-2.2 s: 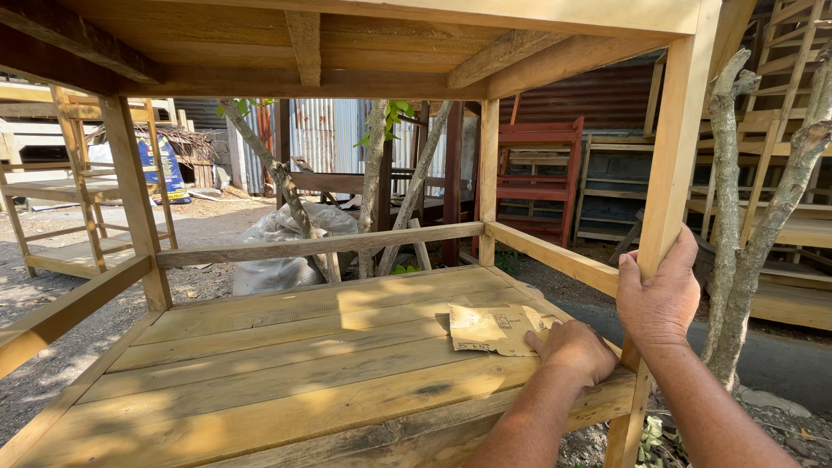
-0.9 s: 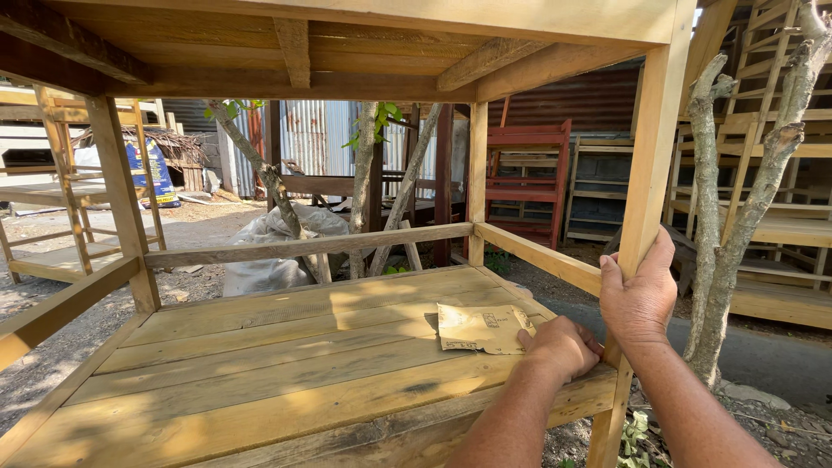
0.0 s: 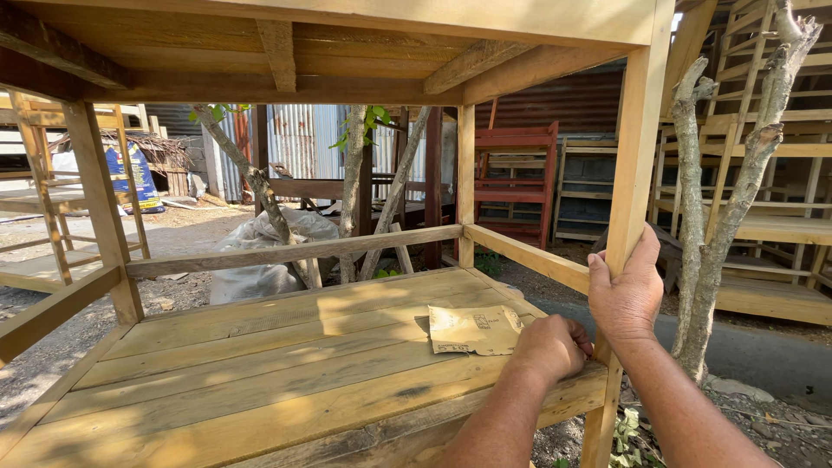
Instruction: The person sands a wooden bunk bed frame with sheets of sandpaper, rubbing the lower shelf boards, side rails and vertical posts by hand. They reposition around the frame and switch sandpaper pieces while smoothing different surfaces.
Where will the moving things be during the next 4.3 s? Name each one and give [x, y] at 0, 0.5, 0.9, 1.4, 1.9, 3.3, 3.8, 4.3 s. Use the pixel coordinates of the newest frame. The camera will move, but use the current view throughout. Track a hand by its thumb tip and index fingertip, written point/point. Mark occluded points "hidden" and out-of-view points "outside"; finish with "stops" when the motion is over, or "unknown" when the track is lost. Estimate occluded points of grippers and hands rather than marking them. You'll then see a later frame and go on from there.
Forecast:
left hand: [582, 358]/[588, 352] [595, 358]/[587, 355] [611, 360]/[581, 360] [610, 347]/[579, 339] [584, 351]/[589, 352] [600, 355]/[596, 348] [532, 374]/[529, 333] [524, 360]/[524, 341]

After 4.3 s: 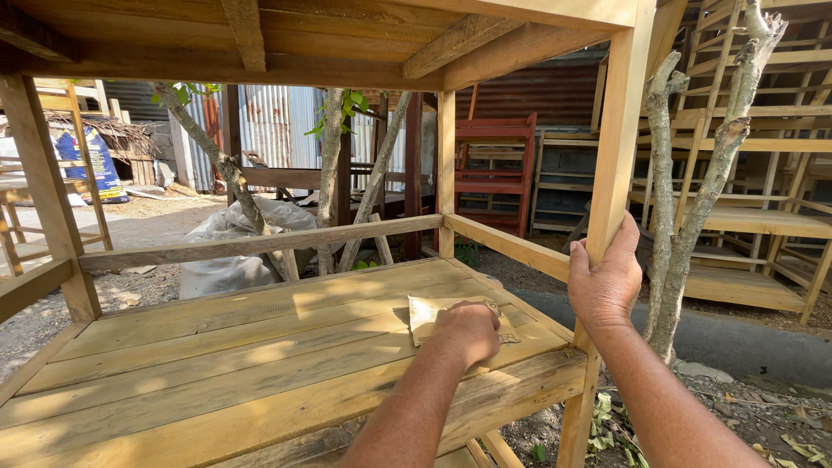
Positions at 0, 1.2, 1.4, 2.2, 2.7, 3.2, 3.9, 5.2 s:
sandpaper sheet with tan printed back and dark grit side: [455, 319] [454, 317] [457, 322] [484, 349] [557, 318] [559, 316] [538, 310] [605, 189]
left hand: [504, 348]/[504, 330] [492, 339]/[494, 313] [518, 329]/[502, 332] [537, 344]/[522, 348] [575, 298]/[587, 309] [580, 296]/[587, 311] [535, 274]/[545, 279] [507, 263]/[505, 228]
right hand: [579, 246]/[622, 209] [577, 244]/[621, 208] [576, 244]/[622, 208] [570, 244]/[595, 223] [572, 240]/[587, 226] [569, 242]/[583, 228] [569, 292]/[584, 250] [628, 241]/[602, 210]

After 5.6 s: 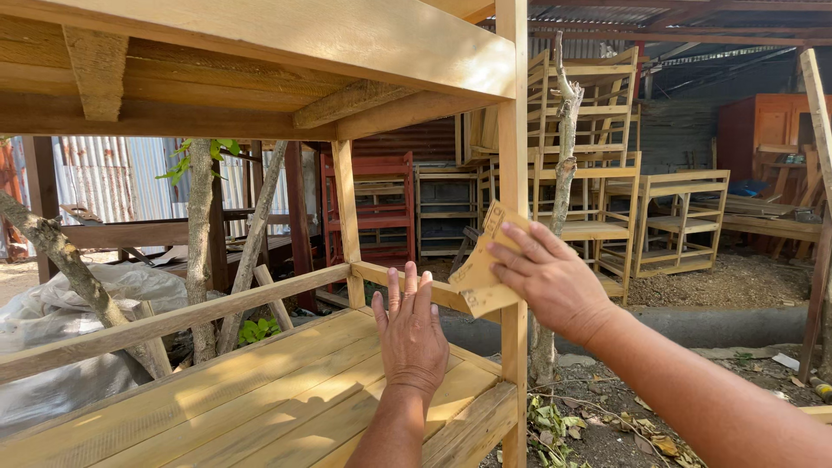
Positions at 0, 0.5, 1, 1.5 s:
sandpaper sheet with tan printed back and dark grit side: [497, 264] [501, 209] [497, 161] [497, 154]
left hand: [431, 305]/[428, 274] [428, 305]/[423, 276] [440, 311]/[440, 291] [434, 309]/[429, 293]
right hand: [522, 295]/[494, 275] [521, 245]/[497, 229] [512, 203]/[493, 187] [511, 192]/[493, 179]

